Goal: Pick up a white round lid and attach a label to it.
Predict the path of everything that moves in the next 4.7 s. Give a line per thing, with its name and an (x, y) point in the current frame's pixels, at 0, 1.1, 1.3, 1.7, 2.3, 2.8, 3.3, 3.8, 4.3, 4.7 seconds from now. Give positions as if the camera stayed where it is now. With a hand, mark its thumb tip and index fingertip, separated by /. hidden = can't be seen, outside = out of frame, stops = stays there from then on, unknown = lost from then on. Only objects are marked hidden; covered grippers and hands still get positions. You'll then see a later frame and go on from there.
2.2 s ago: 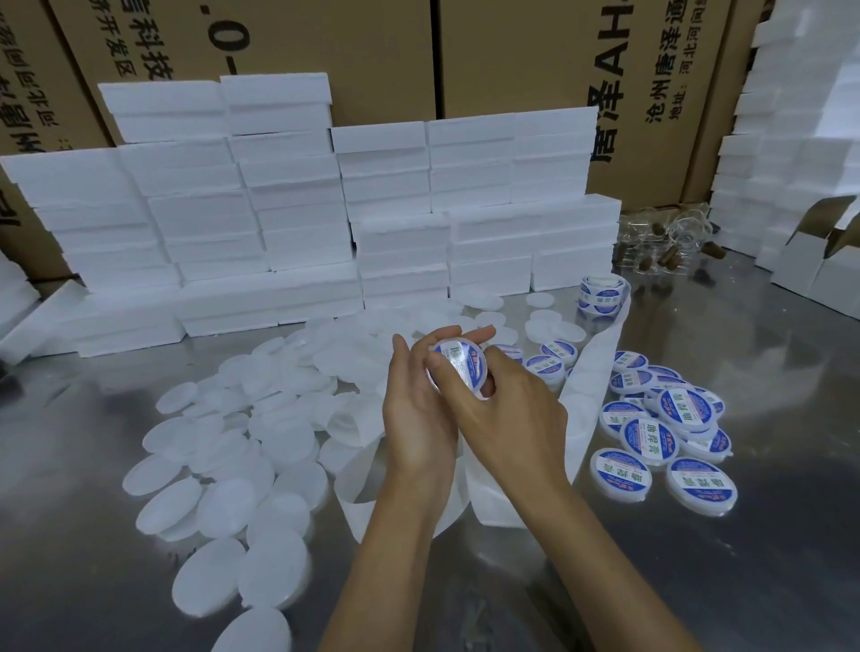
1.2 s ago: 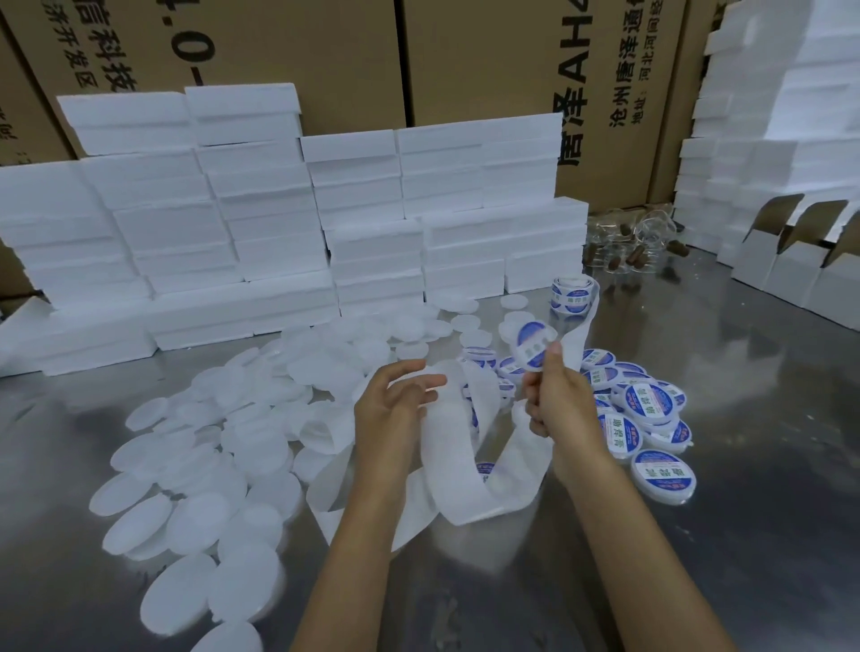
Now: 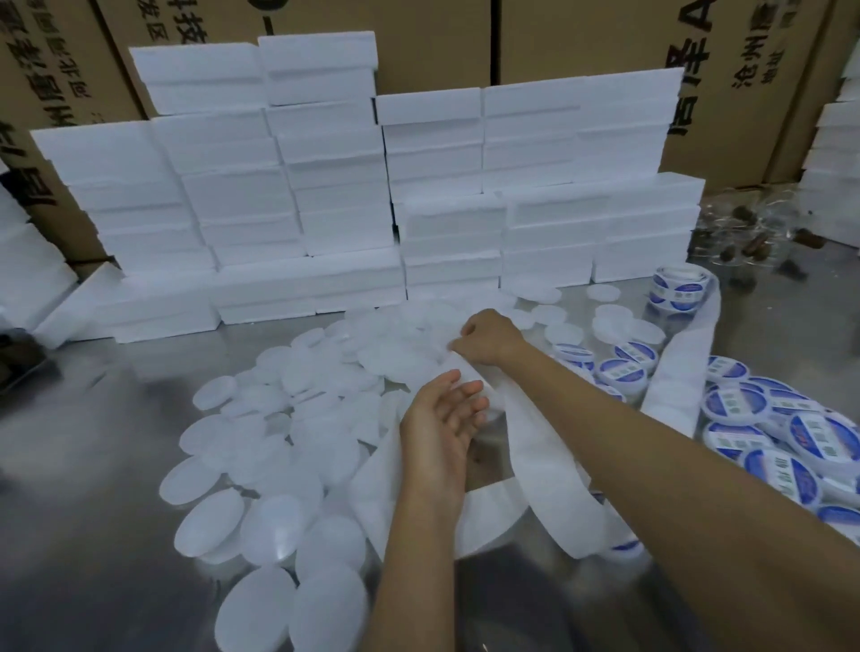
white round lid: hidden (521, 372) (545, 370) (537, 346) (549, 407) (535, 414) (532, 384) (564, 383) (572, 382) (577, 386)
blue round label: hidden hidden hidden hidden (611, 446) (659, 449) (585, 370) (566, 382) (573, 381) (579, 385)
long white label backing strip: (558, 497) (558, 497) (558, 497) (572, 418) (591, 399) (583, 408) (604, 516) stops
left hand: (451, 381)/(464, 374) (528, 364)/(533, 325) (562, 375)/(568, 323) (574, 350)/(549, 285) (588, 412)/(572, 370) (576, 420)/(550, 380) (484, 339)/(539, 342) (501, 343)/(563, 337) (545, 351)/(581, 340) (508, 345)/(572, 343)
right hand: (454, 346)/(466, 355) (711, 431)/(634, 415) (674, 537)/(629, 487) (601, 429)/(607, 450) (610, 444)/(616, 416) (624, 450)/(632, 444) (592, 375)/(598, 344) (557, 385)/(579, 356) (564, 382)/(576, 349) (557, 394)/(615, 404)

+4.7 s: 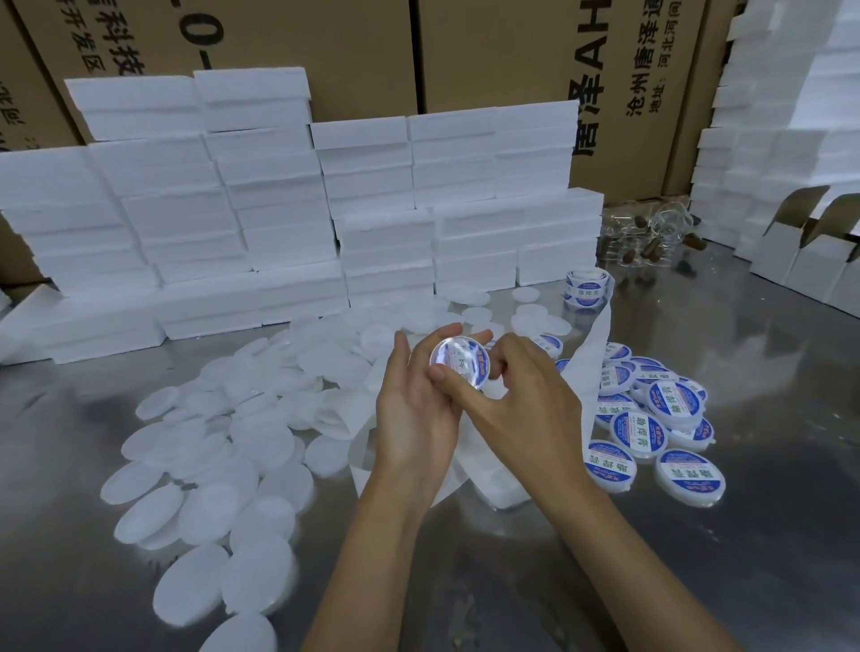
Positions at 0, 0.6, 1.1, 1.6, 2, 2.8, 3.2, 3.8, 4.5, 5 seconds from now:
white round lid: (460, 364) (480, 378) (481, 365) (467, 388) (626, 356) hidden hidden hidden hidden hidden
white round lid: hidden hidden hidden hidden hidden hidden (424, 314) (419, 323) (485, 355) (459, 370)
blue round label: (461, 363) (481, 377) (481, 364) (467, 388) (626, 356) hidden hidden hidden hidden hidden
long white label backing strip: (493, 477) (493, 477) (493, 477) (493, 477) (493, 477) (493, 477) (493, 477) (493, 477) (516, 452) (501, 391)
left hand: (405, 335)/(462, 332) (434, 339)/(493, 347) (475, 363)/(485, 357) (444, 345)/(470, 386) (422, 358)/(458, 368) (396, 385)/(414, 376) (397, 386)/(413, 379) (388, 329)/(403, 334) (536, 387)/(499, 313) (505, 392)/(471, 335)
right hand: (438, 370)/(487, 376) (460, 360)/(504, 408) (490, 354)/(521, 410) (467, 379)/(499, 425) (618, 355)/(591, 375) (438, 315)/(438, 305) (415, 325)/(425, 304) (420, 344)/(418, 290) (547, 462)/(542, 469) (523, 423)/(507, 419)

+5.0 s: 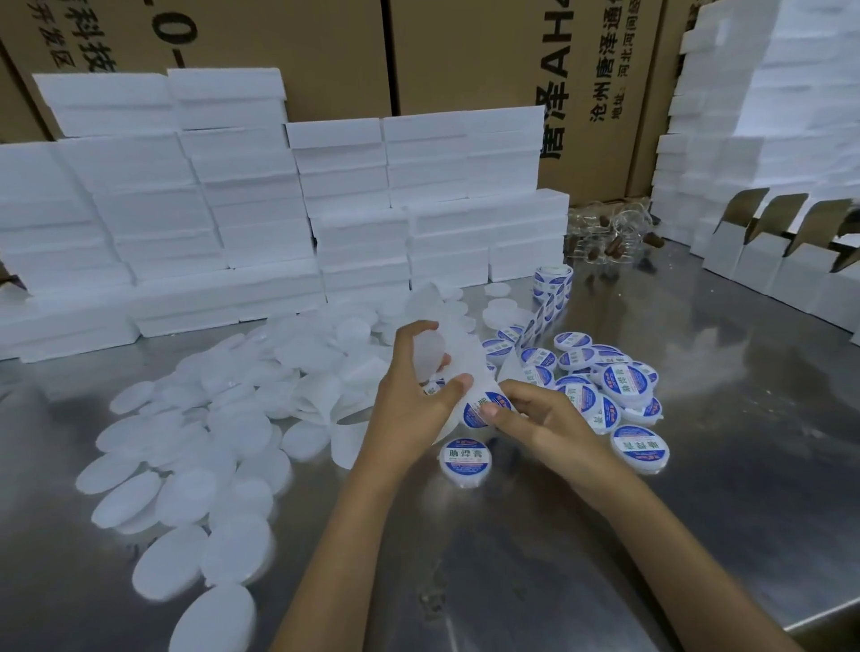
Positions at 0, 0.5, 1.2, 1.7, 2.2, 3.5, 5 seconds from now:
white round lid: (427, 355) (429, 376) (417, 380) (425, 353) (440, 354) (445, 349) (570, 336)
blue round label: (486, 409) (489, 407) (464, 370) (444, 341) (440, 352) (445, 349) (570, 336)
long white label backing strip: (466, 372) (478, 365) (473, 395) (506, 411) stops
left hand: (470, 374)/(439, 322) (460, 401)/(439, 362) (427, 411)/(425, 365) (370, 322)/(430, 323) (387, 323)/(441, 322) (398, 326)/(449, 320) (431, 348)/(433, 347)
right hand: (486, 402)/(473, 399) (485, 414)/(492, 378) (510, 402)/(512, 393) (453, 345)/(464, 336) (440, 347)/(455, 346) (442, 339)/(467, 376) (589, 331)/(578, 379)

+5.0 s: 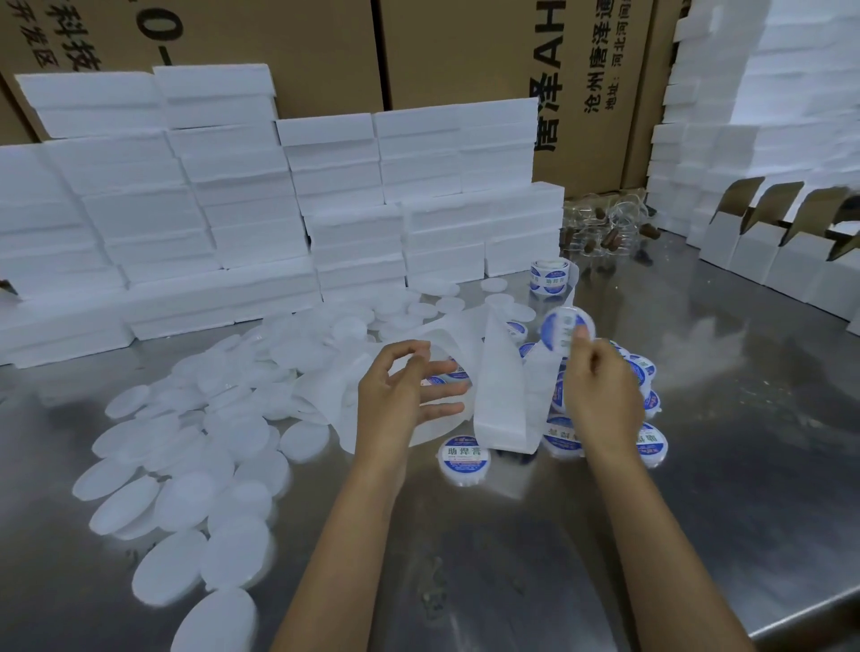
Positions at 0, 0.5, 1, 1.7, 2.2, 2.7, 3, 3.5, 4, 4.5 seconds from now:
white round lid: (304, 441) (308, 443) (312, 445) (449, 373) (459, 358) (398, 330) (440, 349) (440, 362) (439, 368) (408, 363)
blue round label: hidden hidden hidden hidden hidden (484, 398) (489, 397) (485, 403) (488, 406) (509, 364)
long white label backing strip: (504, 407) (504, 407) (504, 407) (493, 401) (489, 412) (458, 368) (471, 387) (494, 373) (491, 378) (441, 413)
left hand: (428, 346)/(429, 345) (322, 373)/(330, 363) (321, 441)/(298, 425) (466, 371)/(471, 367) (467, 347)/(474, 343) (406, 321)/(411, 310) (450, 340)/(453, 329) (446, 351)/(451, 346) (445, 357)/(454, 351) (409, 351)/(414, 333)
right hand: (585, 326)/(575, 374) (591, 354)/(589, 391) (551, 357)/(554, 391) (513, 416)/(505, 419) (515, 416)/(502, 417) (500, 400)/(498, 393) (501, 404)/(500, 396) (488, 407)/(479, 384) (487, 406)/(484, 393) (502, 366)/(515, 352)

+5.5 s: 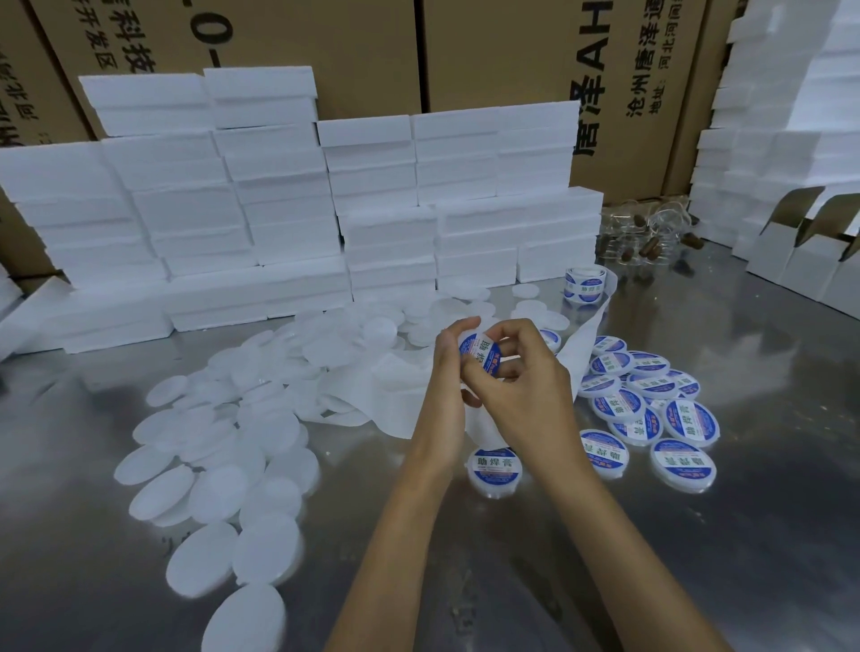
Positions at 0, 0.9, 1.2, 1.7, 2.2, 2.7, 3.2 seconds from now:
white round lid: (477, 354) (466, 356) (478, 358) (485, 367) (476, 373) (494, 375) (490, 389)
blue round label: (480, 354) (466, 356) (478, 358) (485, 367) (476, 373) (494, 375) (490, 389)
left hand: (448, 327)/(487, 322) (444, 329)/(475, 327) (427, 332)/(480, 329) (484, 364)/(492, 343) (463, 358)/(457, 363) (483, 369)/(479, 348) (479, 364)/(481, 360)
right hand: (463, 353)/(486, 336) (466, 353)/(515, 313) (451, 360)/(487, 353) (516, 340)/(496, 367) (479, 367)/(498, 396) (504, 349)/(510, 386) (500, 359)/(534, 406)

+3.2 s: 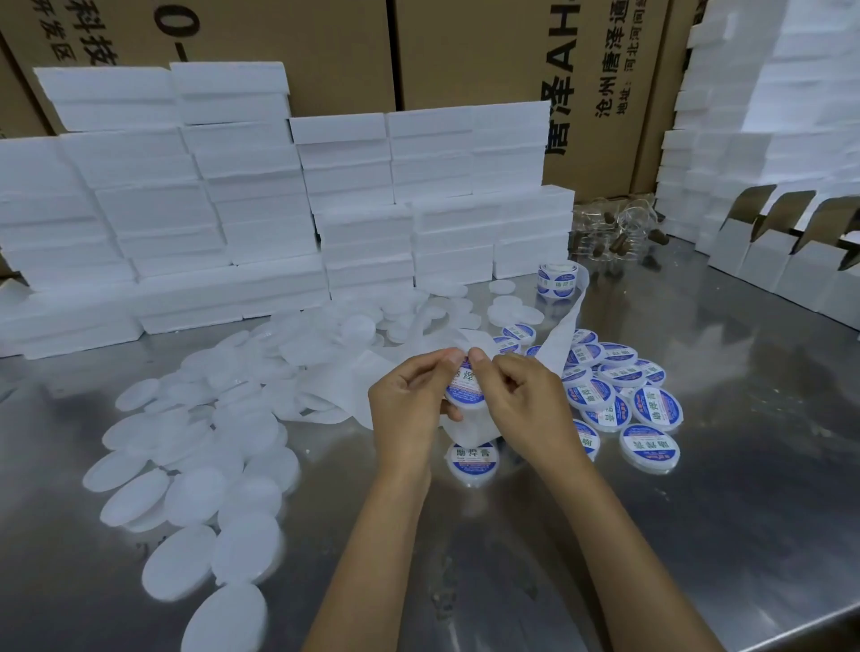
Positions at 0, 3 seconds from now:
left hand: (456, 358)/(458, 354) (421, 365)/(435, 353)
right hand: (476, 352)/(509, 397) (488, 399)/(470, 378)

